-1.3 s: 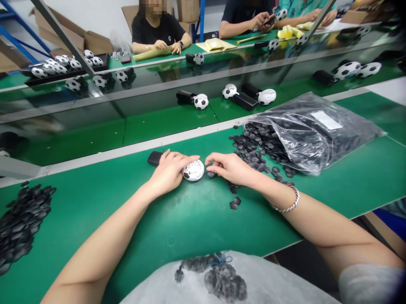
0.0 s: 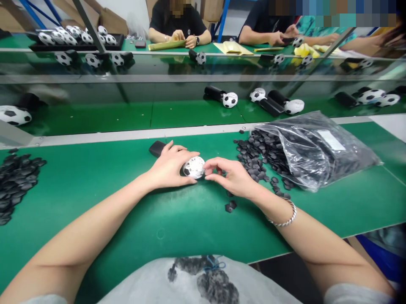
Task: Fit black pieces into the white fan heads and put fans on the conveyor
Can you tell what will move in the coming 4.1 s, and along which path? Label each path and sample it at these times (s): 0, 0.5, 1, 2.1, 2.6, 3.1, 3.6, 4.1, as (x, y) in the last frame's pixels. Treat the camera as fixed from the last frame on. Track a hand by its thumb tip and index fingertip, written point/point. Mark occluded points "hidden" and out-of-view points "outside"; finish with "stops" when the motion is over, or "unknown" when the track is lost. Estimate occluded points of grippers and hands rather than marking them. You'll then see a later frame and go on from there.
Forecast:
soccer-ball fan with black handle: (188, 165) (191, 166) (192, 166) (195, 167) (193, 163) (193, 163) (194, 162) (196, 160)
left hand: (198, 183)/(200, 155) (202, 181)/(202, 157) (203, 180)/(202, 157) (192, 183)/(208, 168) (201, 184)/(204, 163) (201, 177)/(207, 164) (201, 180)/(203, 163) (192, 177)/(199, 157)
right hand: (207, 174)/(203, 168) (203, 176)/(200, 165) (203, 175)/(200, 161) (225, 161)/(218, 161) (203, 175)/(203, 176) (200, 174)/(202, 175) (219, 171)/(218, 170) (219, 171)/(216, 169)

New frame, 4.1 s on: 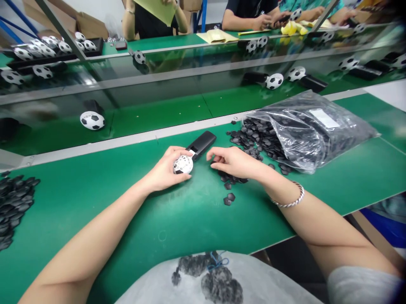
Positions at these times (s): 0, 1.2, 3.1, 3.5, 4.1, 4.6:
soccer-ball fan with black handle: (189, 159) (181, 166) (279, 82) stops
soccer-ball fan with black handle: (6, 128) (6, 128) hidden hidden (201, 182) (162, 176)
left hand: (187, 176)/(192, 155) (196, 180)/(198, 164) unknown
right hand: (213, 166)/(210, 165) (195, 172)/(196, 173) (232, 137)/(231, 133) (232, 147)/(228, 147) (229, 141)/(222, 143) (212, 156)/(211, 151)

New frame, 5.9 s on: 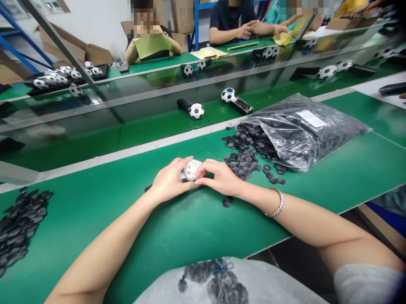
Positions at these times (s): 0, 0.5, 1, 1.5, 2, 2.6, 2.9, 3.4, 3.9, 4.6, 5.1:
soccer-ball fan with black handle: (190, 171) (192, 171) (192, 173) (186, 171) (186, 171) (188, 173) (181, 170) (186, 172) (187, 170) (181, 170) (186, 171)
left hand: (198, 183)/(194, 158) (198, 181)/(195, 160) (193, 182)/(194, 160) (178, 175)/(196, 161) (203, 185)/(198, 163) (201, 188)/(196, 165) (190, 185)/(193, 165) (192, 190)/(201, 169) (200, 186)/(201, 168) (200, 186)/(200, 167) unknown
right hand: (196, 181)/(199, 179) (194, 181)/(193, 160) (219, 161)/(221, 157) (210, 168)/(207, 165) (198, 180)/(193, 172) (216, 142)/(216, 139) (221, 147)/(215, 147) (199, 179)/(196, 183) (196, 181)/(194, 172) (197, 183)/(197, 171) unknown

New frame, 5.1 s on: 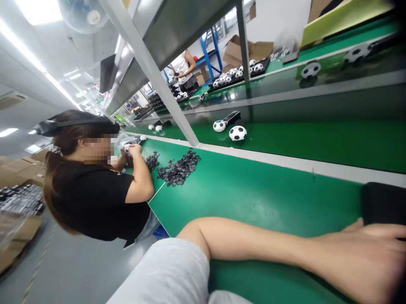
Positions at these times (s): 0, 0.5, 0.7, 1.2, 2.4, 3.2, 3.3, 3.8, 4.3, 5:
soccer-ball fan with black handle: (224, 123) (224, 123) (224, 123) (224, 123) (224, 123) (224, 123) (224, 123) (224, 123) (224, 123) (325, 110)

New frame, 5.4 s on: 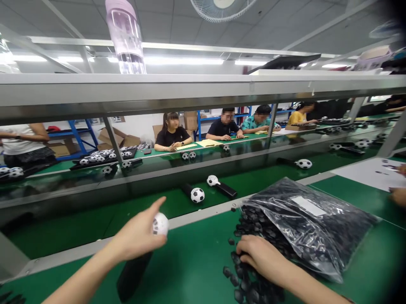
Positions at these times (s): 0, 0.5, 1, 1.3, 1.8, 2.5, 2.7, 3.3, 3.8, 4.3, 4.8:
soccer-ball fan with black handle: (151, 236) (198, 260) (203, 269) (201, 270) (199, 265) (198, 272) (197, 269) (202, 266) (203, 264) (195, 267) (196, 270)
left hand: (161, 233)/(164, 197) (201, 273)/(199, 226) (198, 288)/(199, 244) (200, 287)/(198, 244) (203, 285)/(201, 242) (202, 288)/(200, 244) (204, 286)/(201, 243) (207, 283)/(203, 246) (196, 283)/(201, 246) (193, 287)/(201, 243) (203, 293)/(206, 251)
right hand: (247, 257)/(239, 259) (220, 257)/(214, 259) (218, 251)/(212, 250) (220, 247)/(215, 246) (215, 272)/(211, 273) (213, 273)/(213, 273) (212, 276)/(213, 275) (209, 278)/(204, 252) (232, 242)/(232, 241) (231, 237)/(226, 238) (213, 274)/(215, 275)

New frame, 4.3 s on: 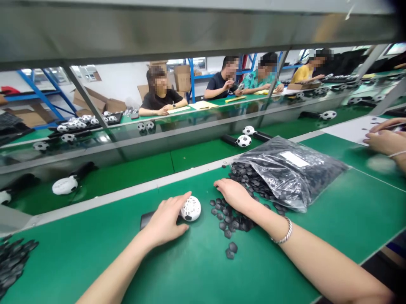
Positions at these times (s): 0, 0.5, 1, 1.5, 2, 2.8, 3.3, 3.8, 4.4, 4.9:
soccer-ball fan with black handle: (184, 210) (186, 213) (187, 212) (187, 213) (186, 207) (190, 209) (191, 208) (190, 208) (190, 204) (190, 210)
left hand: (184, 223)/(192, 192) (193, 226)/(195, 198) (202, 229)/(197, 200) (200, 229)/(198, 204) (193, 227)/(195, 200) (192, 230)/(201, 204) (203, 230)/(202, 207) (203, 228)/(203, 206) (198, 223)/(200, 203) (199, 231)/(199, 205)
right hand: (219, 187)/(215, 188) (201, 213)/(203, 213) (200, 221)/(203, 220) (197, 225)/(196, 207) (215, 202)/(215, 202) (205, 209)/(201, 207) (200, 218)/(198, 222) (197, 221)/(199, 217) (196, 217)/(200, 214) (215, 212)/(213, 209)

